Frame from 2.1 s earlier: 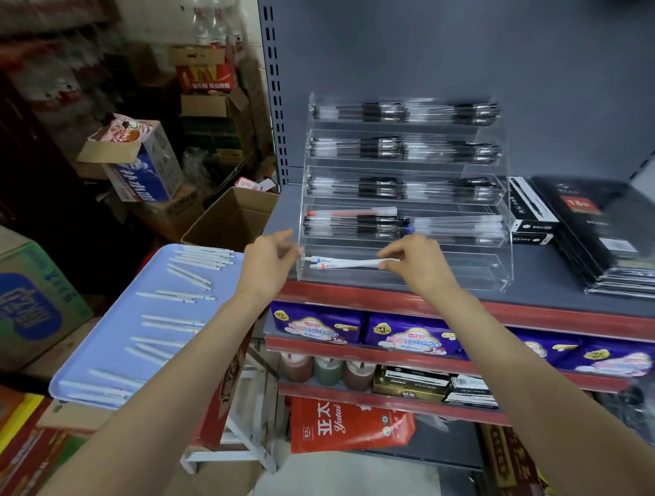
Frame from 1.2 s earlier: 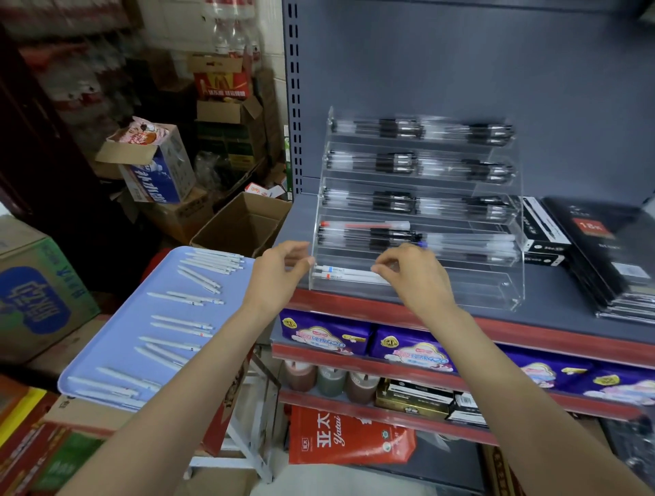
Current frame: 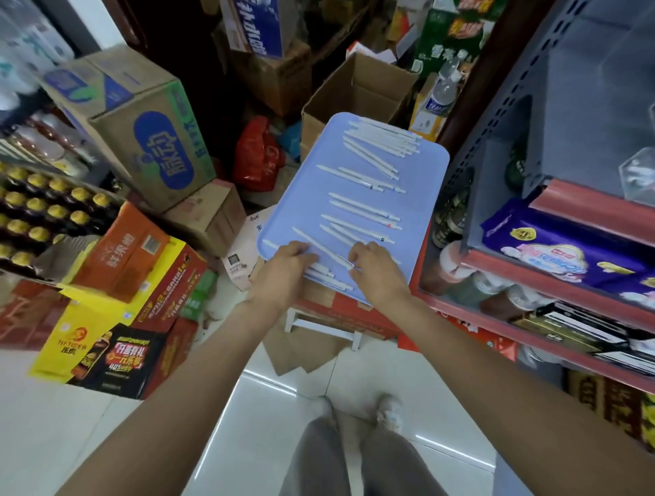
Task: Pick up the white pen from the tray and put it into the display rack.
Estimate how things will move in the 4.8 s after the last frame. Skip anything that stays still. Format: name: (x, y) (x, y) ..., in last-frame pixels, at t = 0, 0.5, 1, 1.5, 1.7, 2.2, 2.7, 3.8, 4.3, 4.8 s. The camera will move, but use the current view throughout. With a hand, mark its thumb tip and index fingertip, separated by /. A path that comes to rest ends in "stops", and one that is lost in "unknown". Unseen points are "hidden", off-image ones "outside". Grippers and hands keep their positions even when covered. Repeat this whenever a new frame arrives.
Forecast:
white pen: (321, 248) (346, 234) (477, 182) outside outside outside outside outside outside hidden
white pen: (315, 267) (342, 244) (480, 189) outside outside outside outside outside outside hidden
left hand: (315, 270)/(318, 254) (322, 237)/(325, 234) (455, 188)/(453, 181) outside outside outside outside outside/(654, 139) outside (565, 189)/(567, 175)
right hand: (355, 265)/(353, 257) (370, 241)/(369, 240) (494, 191)/(488, 183) outside outside outside outside outside outside (632, 191)/(607, 179)

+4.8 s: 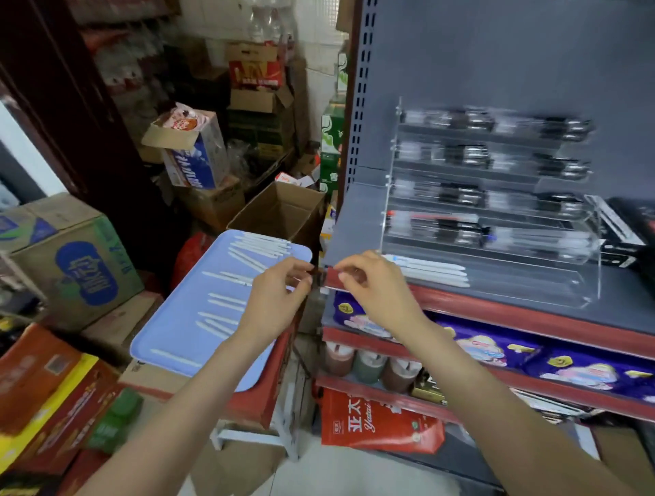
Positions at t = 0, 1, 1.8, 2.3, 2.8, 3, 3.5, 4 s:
white pen: (213, 331) (213, 331) (299, 271) (416, 252) (393, 257) (395, 256) (424, 260) hidden
white pen: (175, 358) (182, 351) (237, 270) (342, 248) (355, 253) (366, 255) (432, 254) (422, 259)
left hand: (307, 275)/(311, 266) (169, 346)/(179, 344) (263, 261)/(257, 233) (340, 234)/(332, 238) (343, 245)/(341, 244) (349, 248)/(344, 239) (380, 239)/(373, 224) (381, 250)/(380, 231)
right hand: (342, 272)/(333, 266) (233, 337)/(241, 331) (302, 257)/(295, 244) (421, 253)/(417, 249) (409, 252)/(401, 250) (416, 255)/(408, 248) (462, 264)/(457, 258) (447, 269)/(438, 269)

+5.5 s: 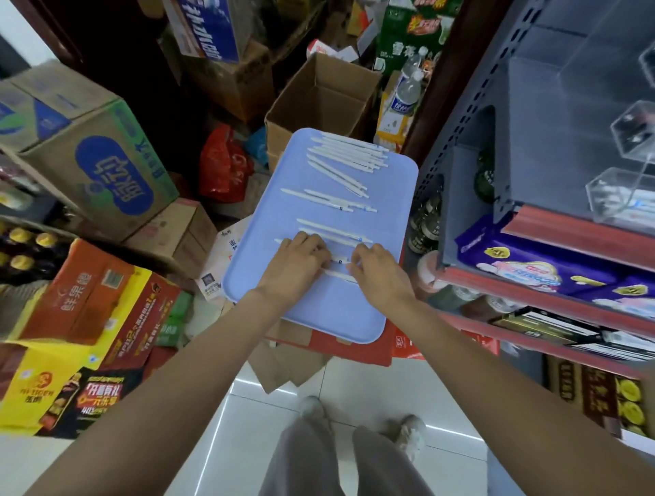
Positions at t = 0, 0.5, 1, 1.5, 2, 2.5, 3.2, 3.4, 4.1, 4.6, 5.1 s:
white pen: (338, 260) (355, 272) (389, 255) (546, 211) outside outside hidden hidden hidden hidden hidden
white pen: (338, 274) (341, 280) (332, 261) (450, 202) outside outside outside outside outside hidden hidden
left hand: (314, 271)/(317, 272) (327, 281)/(326, 270) (308, 254)/(310, 247) (443, 170)/(446, 107) outside/(652, 122) (650, 155)/(631, 144) outside outside (654, 181)/(647, 144) (425, 201)/(428, 187) (311, 240)/(328, 219)
right hand: (350, 266)/(356, 261) (359, 280)/(363, 274) (401, 255)/(405, 252) (547, 181)/(546, 154) outside outside/(647, 190) outside outside outside (500, 207)/(472, 198) (357, 249)/(356, 231)

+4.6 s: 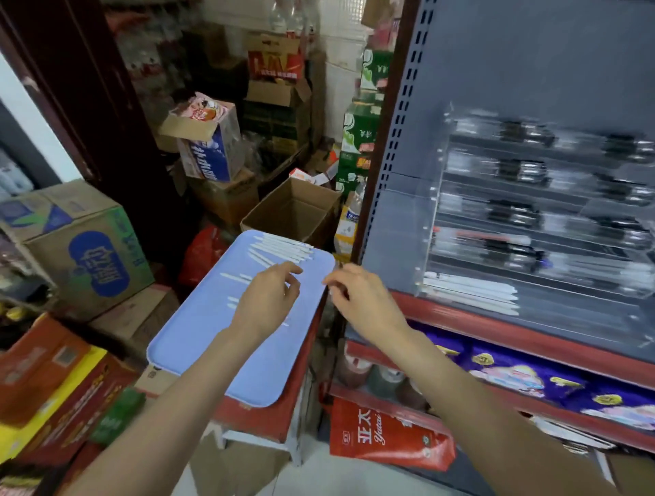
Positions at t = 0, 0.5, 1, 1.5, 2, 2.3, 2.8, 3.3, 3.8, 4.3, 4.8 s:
white pen with red band: (254, 314) (254, 314) (256, 317) (277, 266) (427, 243) (501, 267) (455, 273) (473, 276) hidden hidden hidden
white pen: (256, 307) (256, 307) (258, 312) (272, 267) (396, 248) (444, 250) (435, 253) (447, 258) (468, 274) (457, 273) hidden
left hand: (294, 279)/(301, 270) (232, 314)/(251, 297) (236, 313)/(242, 313) (269, 254)/(277, 246) (371, 221)/(373, 224) (403, 235)/(408, 232) (392, 236)/(398, 235) (408, 242)/(413, 238) (418, 252)/(415, 238) (424, 264)/(420, 251) (263, 285)/(265, 276)
right hand: (336, 282)/(321, 277) (271, 323)/(275, 308) (268, 319)/(270, 319) (272, 254)/(272, 257) (418, 246)/(421, 241) (509, 275)/(503, 266) (467, 270)/(461, 265) (506, 258)/(489, 247) (499, 286)/(491, 280) (469, 277)/(459, 268) (294, 287)/(287, 275)

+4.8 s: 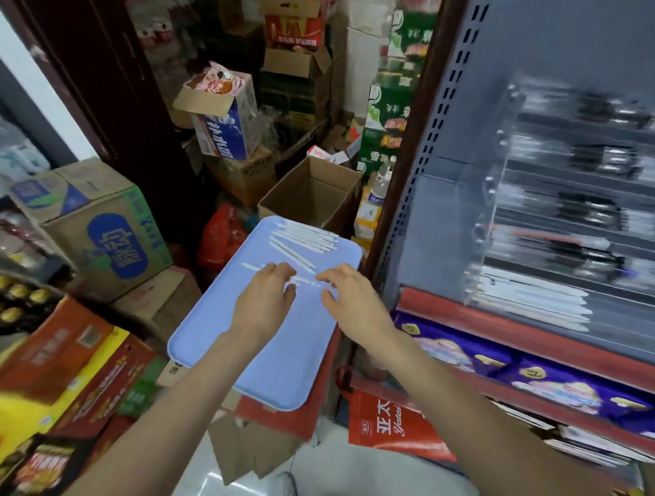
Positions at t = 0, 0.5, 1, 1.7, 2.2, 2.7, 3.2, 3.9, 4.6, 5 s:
white pen: (287, 273) (287, 273) (288, 292) (383, 282) outside outside outside outside outside hidden
white pen: (270, 274) (270, 274) (283, 295) (371, 280) outside outside outside outside outside hidden
left hand: (289, 283)/(291, 272) (244, 280)/(251, 258) (269, 288)/(270, 285) (371, 307)/(363, 313) outside (628, 254)/(641, 264) (619, 260)/(631, 269) (647, 308)/outside outside (575, 268)/(584, 256)
right hand: (324, 287)/(315, 273) (289, 288)/(304, 277) (295, 297)/(303, 293) (368, 276)/(368, 287) outside outside outside outside outside (629, 289)/(608, 257)

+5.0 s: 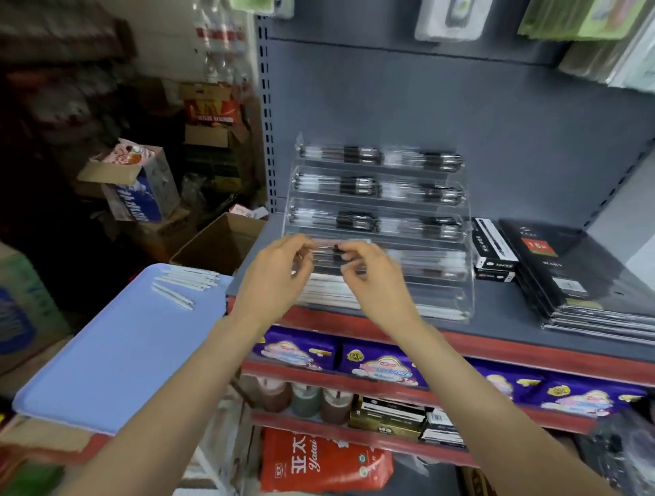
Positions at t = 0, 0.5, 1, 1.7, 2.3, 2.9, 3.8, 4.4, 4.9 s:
white pen with red band: (174, 292) (174, 292) (174, 292) (162, 304) (264, 286) (477, 278) (438, 267) (408, 295) (410, 296)
white pen: (172, 299) (172, 299) (172, 299) (157, 308) (242, 288) (408, 287) (419, 296) hidden hidden
left hand: (308, 254)/(316, 246) (119, 289)/(126, 284) (149, 306)/(167, 289) (141, 313)/(144, 313) (247, 260)/(254, 237) (382, 273)/(389, 276) (398, 266)/(410, 264) (390, 289)/(398, 283) (398, 308)/(400, 288)
right hand: (345, 264)/(335, 245) (156, 300)/(155, 288) (174, 310)/(179, 301) (160, 307)/(162, 304) (246, 276)/(254, 288) (471, 275)/(469, 261) (438, 275)/(432, 264) (419, 302)/(420, 295) (418, 313)/(424, 293)

